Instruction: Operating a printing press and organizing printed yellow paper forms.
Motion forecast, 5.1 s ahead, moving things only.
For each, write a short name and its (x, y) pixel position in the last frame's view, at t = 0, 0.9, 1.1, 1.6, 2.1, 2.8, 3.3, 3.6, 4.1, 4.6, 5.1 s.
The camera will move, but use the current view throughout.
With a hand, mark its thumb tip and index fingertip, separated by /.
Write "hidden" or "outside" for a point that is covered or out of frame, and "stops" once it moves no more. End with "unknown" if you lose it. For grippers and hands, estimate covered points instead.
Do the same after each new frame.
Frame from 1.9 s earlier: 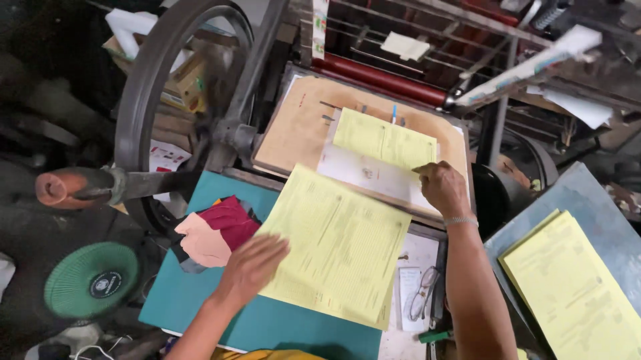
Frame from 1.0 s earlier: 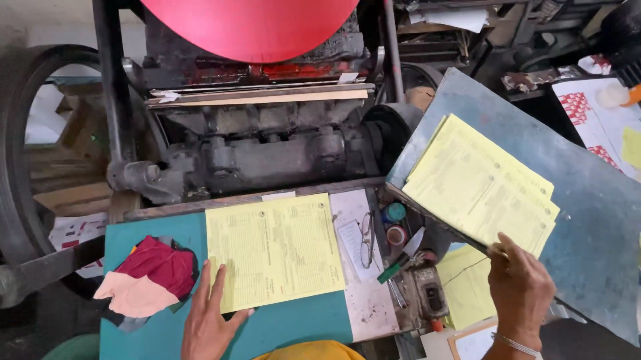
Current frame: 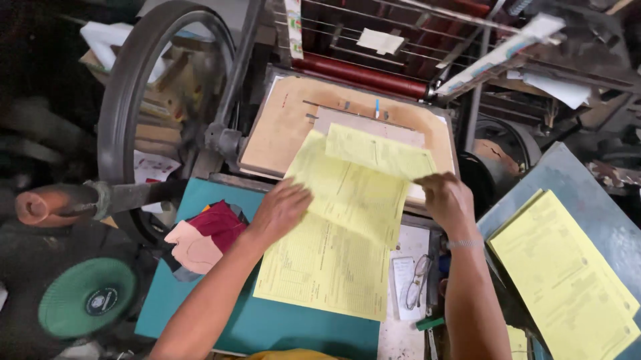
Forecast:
yellow paper form: (346, 192) (325, 269) (325, 269) (325, 269) (325, 269) hidden hidden hidden hidden hidden hidden
yellow paper form: (381, 154) hidden hidden (372, 132) (347, 202) (328, 264) (328, 264) (328, 264) (328, 264) hidden hidden
yellow paper form: (566, 278) (566, 278) (589, 309) (541, 295) (386, 156) hidden hidden hidden (356, 188) (326, 263) (326, 260)
yellow paper form: hidden hidden hidden (594, 297) (594, 297) (594, 297) (580, 303) (534, 281) (392, 163) (362, 149) (359, 160)
yellow paper form: hidden hidden hidden hidden hidden hidden hidden (574, 279) (574, 279) (574, 279) (554, 278)
left hand: (301, 208)/(310, 197) (286, 315)/(278, 255) (290, 312)/(276, 251) (326, 237)/(323, 208) (301, 211)/(312, 199) (289, 317)/(279, 268) (285, 314)/(273, 255) (318, 267)/(314, 232) (318, 203)/(323, 186) (286, 313)/(274, 259) (288, 311)/(276, 253)
right hand: (431, 186)/(418, 181) (535, 351)/(565, 341) outside outside/(550, 346) (427, 188)/(416, 183) (455, 277)/(475, 260) outside (545, 355)/(537, 343) (445, 202)/(432, 197) (393, 195)/(394, 174) (549, 340)/(565, 331)

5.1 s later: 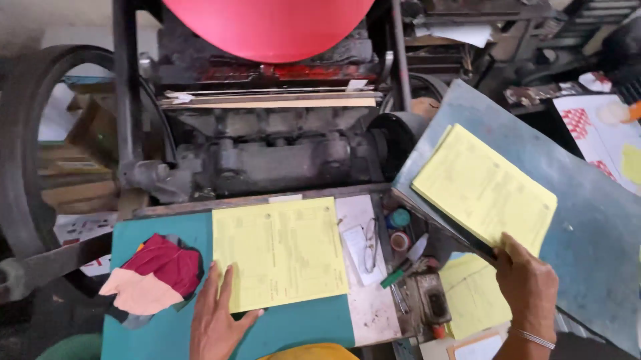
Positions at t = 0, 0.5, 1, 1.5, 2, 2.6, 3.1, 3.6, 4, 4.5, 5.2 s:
yellow paper form: (273, 144) (278, 155) (282, 164) (270, 251) (282, 249) (282, 249) (282, 249) hidden hidden hidden hidden
yellow paper form: (486, 192) (484, 196) (322, 147) (287, 133) hidden hidden (295, 165) (286, 253) stops
yellow paper form: hidden hidden (473, 183) (473, 183) (485, 190) (489, 190) (320, 137) (280, 131) hidden hidden (289, 169)
yellow paper form: hidden hidden hidden hidden hidden hidden (479, 184) (479, 184) (479, 184) (506, 219) (309, 134)
left hand: (261, 311)/(229, 261) (255, 239)/(238, 213) (261, 191)/(259, 169) (243, 309)/(223, 269) (262, 310)/(230, 259) (266, 244)/(253, 221) (266, 191)/(263, 172) (250, 307)/(227, 267) (264, 308)/(235, 260) (266, 290)/(235, 246) (255, 191)/(257, 174)
right hand: (496, 247)/(506, 234) (498, 261)/(498, 250) (370, 165)/(358, 164) (320, 158)/(314, 140) (478, 246)/(501, 230) (508, 249)/(496, 244) (370, 162)/(360, 159) (314, 156)/(310, 138) (455, 244)/(481, 217) (518, 269)/(519, 262) (360, 157)/(346, 154)

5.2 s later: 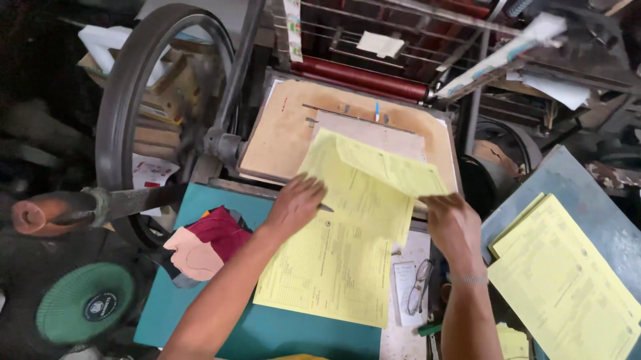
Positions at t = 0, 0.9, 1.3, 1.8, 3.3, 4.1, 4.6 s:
yellow paper form: (356, 192) (334, 270) (334, 270) (334, 270) hidden hidden hidden
yellow paper form: (391, 167) hidden hidden (372, 150) (330, 268) (330, 268) hidden
yellow paper form: (566, 285) (566, 285) (570, 307) (453, 217) hidden (354, 190) (330, 267)
yellow paper form: hidden hidden hidden (591, 292) (581, 304) (392, 160) (364, 150)
left hand: (315, 202)/(322, 187) (289, 321)/(278, 265) (295, 311)/(279, 256) (363, 202)/(355, 160) (295, 319)/(280, 255) (313, 203)/(323, 186) (284, 318)/(273, 268)
right hand: (437, 208)/(423, 199) (526, 346)/(570, 333) outside (497, 281)/(485, 269) outside (439, 199)/(427, 194) (395, 190)/(395, 171)

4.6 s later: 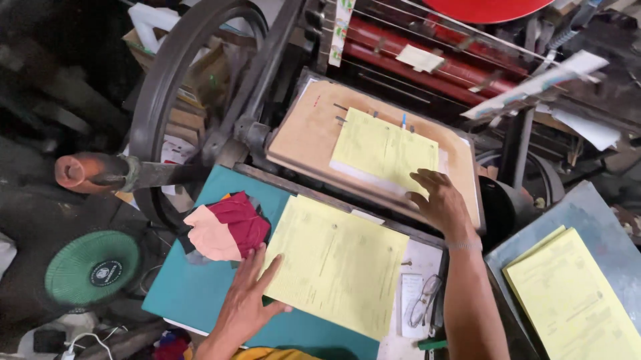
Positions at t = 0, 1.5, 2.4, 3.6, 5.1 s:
yellow paper form: (386, 153) (376, 182) (336, 264) (336, 264) hidden
yellow paper form: (573, 298) (421, 176) hidden (370, 191) (345, 260)
yellow paper form: hidden (587, 316) (587, 316) (413, 164) hidden
yellow paper form: hidden hidden hidden (583, 306) (558, 304)
left hand: (285, 307)/(281, 256) (340, 194)/(349, 176) (295, 307)/(292, 249) (330, 202)/(339, 184) (332, 252)/(328, 224)
right hand: (411, 197)/(413, 179) (459, 218)/(450, 212) (511, 334)/(557, 324) (453, 216)/(441, 205) outside/(546, 357)

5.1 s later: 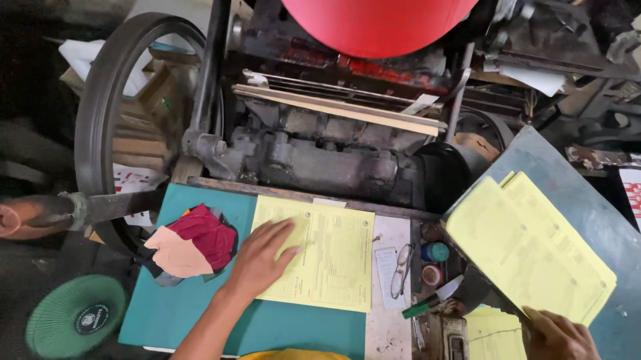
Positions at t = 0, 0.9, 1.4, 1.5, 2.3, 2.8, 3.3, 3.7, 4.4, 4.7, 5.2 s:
yellow paper form: (526, 255) (341, 133) (344, 131) (345, 131) (350, 127) (326, 183) (296, 250) (311, 238) (311, 238) (311, 238) hidden
yellow paper form: hidden (539, 251) (539, 251) (539, 251) (436, 189) (363, 145) (341, 125) (341, 125) (341, 125) (334, 129) (304, 237)
yellow paper form: hidden hidden hidden hidden hidden (530, 241) (530, 241) (530, 241) (490, 218) (399, 162) (344, 125)
left hand: (298, 249)/(290, 222) (256, 292)/(263, 264) (279, 305)/(263, 257) (279, 305)/(263, 256) (332, 234)/(327, 203) (285, 201)/(294, 189) (269, 304)/(256, 257) (269, 288)/(259, 251) (294, 190)/(285, 171) (328, 181)/(318, 142) (249, 274)/(256, 250)
right hand: (532, 321)/(528, 309) (378, 163)/(370, 156) (480, 273)/(511, 255) (517, 308)/(558, 298) unknown

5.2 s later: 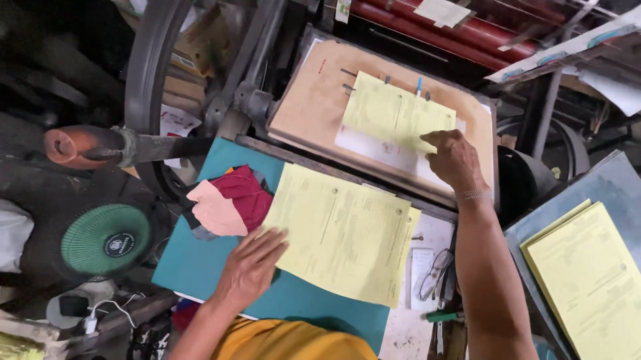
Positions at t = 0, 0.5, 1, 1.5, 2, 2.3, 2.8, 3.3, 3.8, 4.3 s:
yellow paper form: (399, 113) (397, 114) (395, 116) (393, 117) (339, 232) (337, 243) (337, 243) (337, 243) (337, 243) hidden
yellow paper form: (591, 285) (591, 285) (576, 291) (476, 189) (392, 105) (394, 108) (399, 111) (403, 115) (352, 187) (339, 237)
yellow paper form: hidden hidden hidden (591, 275) (591, 275) (591, 275) (584, 296) (501, 249) (399, 120) (403, 110)
left hand: (274, 259)/(284, 238) (295, 279)/(296, 227) (307, 233)/(300, 193) (366, 169)/(367, 128) (282, 259)/(292, 238) (295, 289)/(289, 225) (294, 284)/(287, 231) (366, 194)/(368, 163) (299, 202)/(311, 191) (297, 288)/(288, 228)
right hand: (430, 153)/(426, 137) (546, 317)/(599, 316) outside (504, 239)/(494, 236) (435, 146)/(428, 137) (473, 216)/(483, 195) outside/(577, 358) (539, 328)/(525, 311) (446, 161)/(435, 155) (450, 219)/(455, 203)

